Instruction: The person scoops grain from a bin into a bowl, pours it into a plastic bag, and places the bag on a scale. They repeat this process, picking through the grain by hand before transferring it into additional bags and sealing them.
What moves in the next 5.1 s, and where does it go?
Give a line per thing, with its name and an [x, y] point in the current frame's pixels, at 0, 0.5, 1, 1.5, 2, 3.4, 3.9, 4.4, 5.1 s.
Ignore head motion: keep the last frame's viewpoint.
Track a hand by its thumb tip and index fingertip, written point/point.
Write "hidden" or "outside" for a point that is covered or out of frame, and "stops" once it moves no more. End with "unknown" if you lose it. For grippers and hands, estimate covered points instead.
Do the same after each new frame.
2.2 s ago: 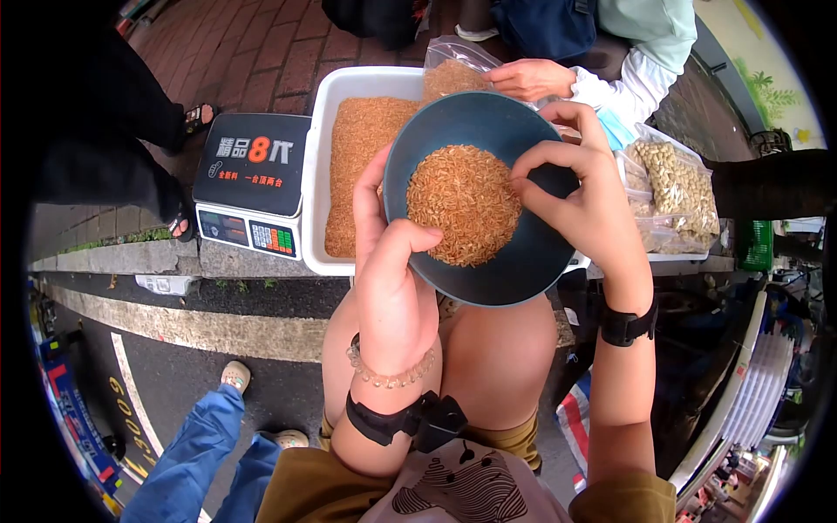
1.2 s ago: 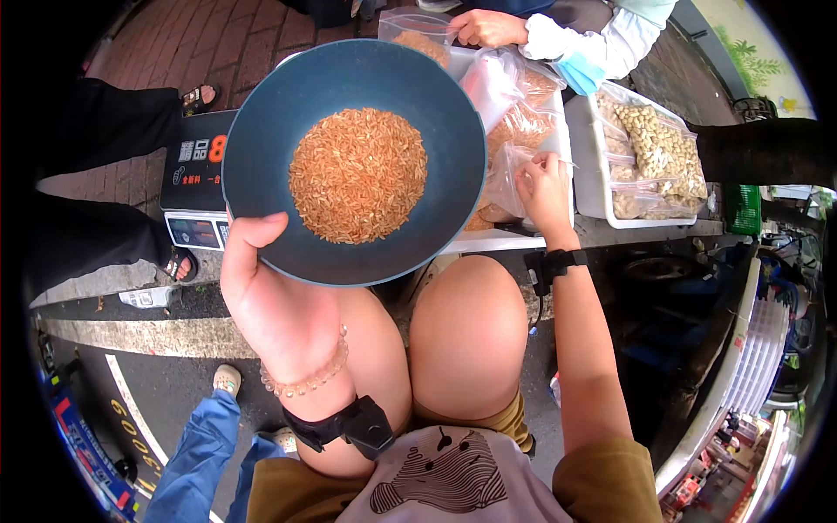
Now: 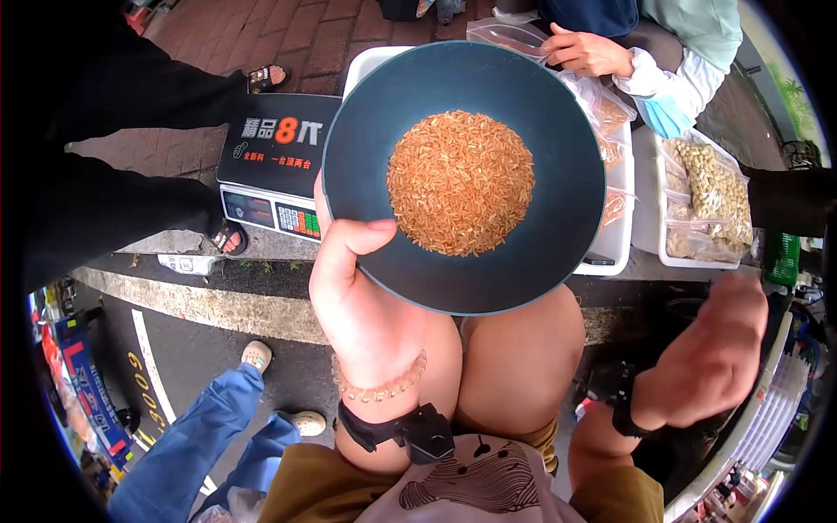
dark teal bowl: [464, 178] [467, 178] [507, 171] [484, 174] [488, 175] [502, 202] [465, 178] [447, 181] [466, 179]
left hand: [362, 211]/[370, 159] [353, 229]/[372, 169] [409, 235]/[403, 159] [395, 240]/[399, 179] [405, 250]/[406, 183] [406, 203]/[400, 139] [324, 192]/[384, 137] [306, 193]/[362, 139] [323, 192]/[387, 133]
right hand: [697, 323]/[696, 318] outside/[637, 489] [571, 260]/[586, 184] [547, 264]/[541, 193] [560, 253]/[550, 195] [621, 227]/[562, 183] [582, 238]/[568, 161] [523, 240]/[520, 185] [591, 226]/[625, 173]

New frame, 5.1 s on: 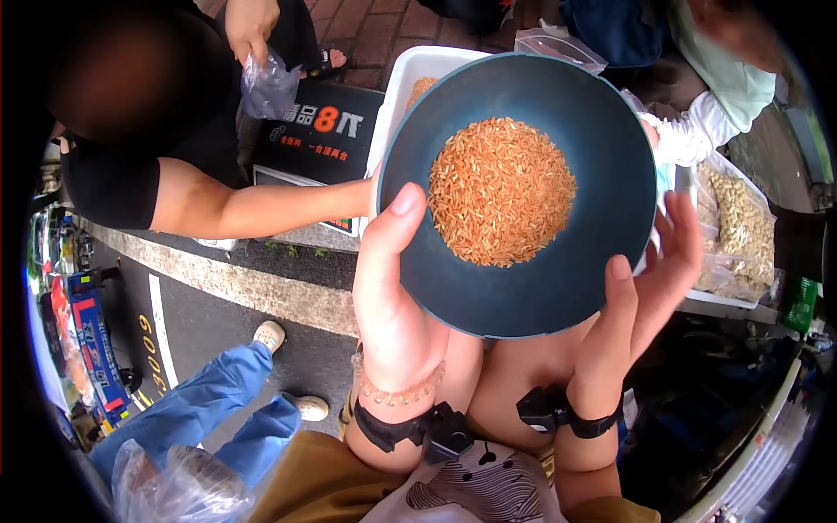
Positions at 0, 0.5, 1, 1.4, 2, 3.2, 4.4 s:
dark teal bowl: [517, 195] [535, 206] [533, 203] [521, 193] hidden [546, 199] [552, 224]
left hand: [373, 190]/[441, 138] [411, 166]/[469, 127] [385, 176]/[457, 129] [368, 180]/[443, 125] unknown
right hand: [626, 253]/[663, 204] [559, 203]/[545, 141] [556, 265]/[492, 225] [558, 320]/[548, 296] [536, 308]/[534, 289] [482, 287]/[499, 216] [585, 222]/[545, 179]

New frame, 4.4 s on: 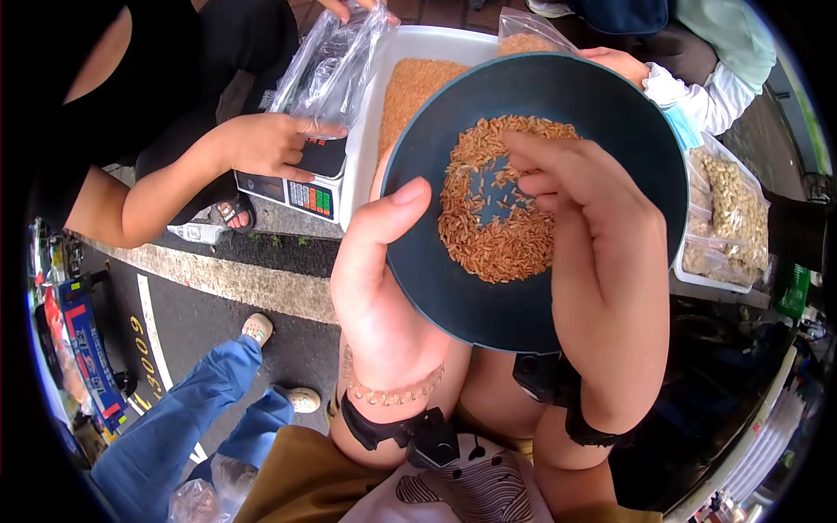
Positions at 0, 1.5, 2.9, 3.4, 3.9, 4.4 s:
dark teal bowl: [534, 203] [530, 193] [493, 172] [657, 224] [658, 220] [642, 178]
left hand: [385, 180]/[451, 122] [378, 169]/[428, 122] [332, 218]/[381, 144] [424, 191]/[467, 125] [402, 193]/[424, 161] [404, 189]/[422, 163]
right hand: [574, 201]/[526, 152] [621, 225]/[565, 171] [557, 324]/[617, 217] [654, 287]/[673, 241] [665, 261]/[703, 239] [645, 228]/[674, 196]

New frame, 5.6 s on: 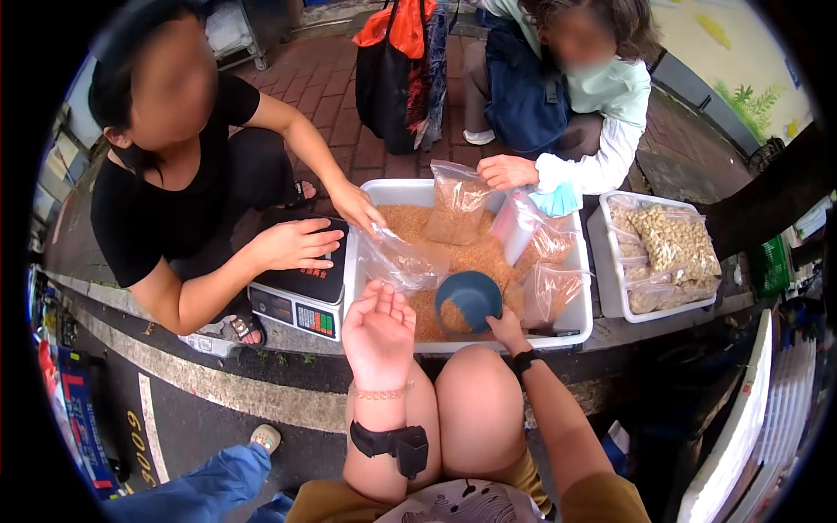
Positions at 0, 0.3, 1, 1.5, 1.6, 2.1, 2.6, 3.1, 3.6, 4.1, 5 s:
dark teal bowl: [468, 302] [465, 300] [423, 285] stops
left hand: [372, 296]/[377, 281] outside outside [332, 390]/[337, 379] [352, 375]/[355, 361] [403, 348]/[394, 337] stops
right hand: [486, 313]/[490, 306] [488, 312]/[493, 307] [484, 318]/[480, 313] [485, 344]/[483, 333] [485, 346]/[482, 333] [478, 348]/[479, 337] stops

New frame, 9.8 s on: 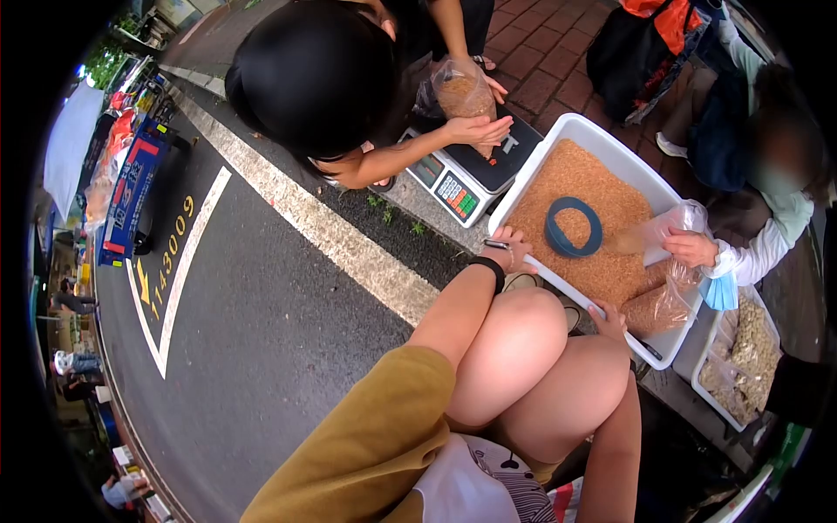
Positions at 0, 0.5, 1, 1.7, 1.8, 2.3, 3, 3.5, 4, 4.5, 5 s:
right hand: [590, 306]/[593, 301] [590, 306]/[593, 301] [589, 306]/[593, 300] [589, 306]/[593, 300] [590, 306]/[593, 301] [591, 306]/[595, 302] [590, 306]/[594, 302] [590, 306]/[594, 302] [589, 306]/[593, 301] [591, 306]/[594, 302] [635, 283]/[631, 287]

